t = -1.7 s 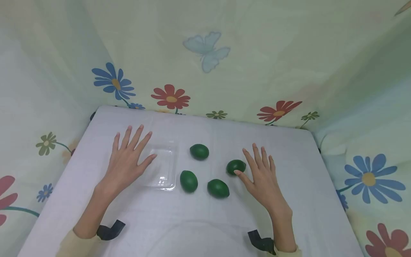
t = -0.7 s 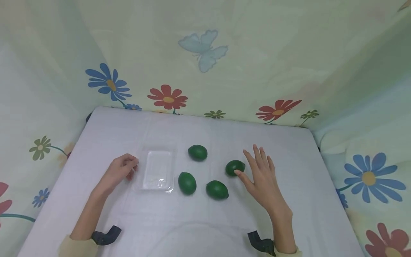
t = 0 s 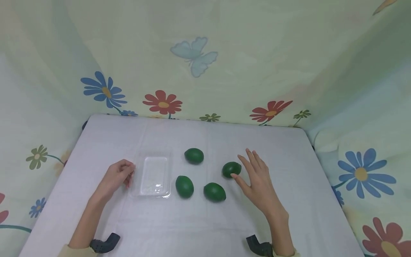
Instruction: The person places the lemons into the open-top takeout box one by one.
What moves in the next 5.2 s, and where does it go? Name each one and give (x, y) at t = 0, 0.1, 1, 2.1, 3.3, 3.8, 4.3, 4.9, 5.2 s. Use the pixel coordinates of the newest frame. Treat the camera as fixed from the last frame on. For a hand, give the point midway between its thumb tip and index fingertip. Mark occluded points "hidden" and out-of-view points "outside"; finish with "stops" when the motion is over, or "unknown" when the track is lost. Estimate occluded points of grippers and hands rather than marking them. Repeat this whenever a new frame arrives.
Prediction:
green lemon: (215, 192) (215, 192) (213, 193) (193, 187) (153, 184) stops
right hand: (245, 168) (244, 169) (218, 195) (198, 188) (157, 184) (160, 182) (187, 185) (229, 169) (232, 169)

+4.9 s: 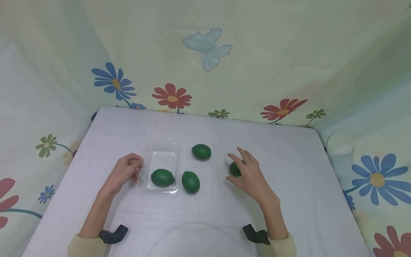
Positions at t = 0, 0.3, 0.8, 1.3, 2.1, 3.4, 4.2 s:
green lemon: (238, 168) (237, 168) (238, 169) (236, 170) (199, 165) (156, 161) (158, 161)
right hand: (237, 167) (240, 168) (241, 169) (239, 171) (202, 167) (160, 160) (168, 159)

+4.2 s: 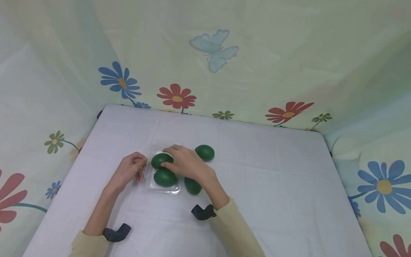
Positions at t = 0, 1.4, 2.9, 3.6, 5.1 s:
green lemon: (193, 184) (193, 183) (201, 178) (180, 160) (173, 163)
right hand: (172, 159) (198, 184) (206, 179) (184, 162) (185, 168)

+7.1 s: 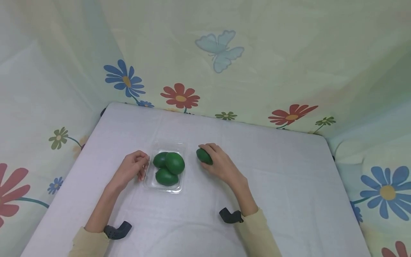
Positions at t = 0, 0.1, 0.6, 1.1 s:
green lemon: (205, 156) (204, 154) (175, 140) (159, 143)
right hand: (209, 155) (207, 154) (179, 141) (164, 145)

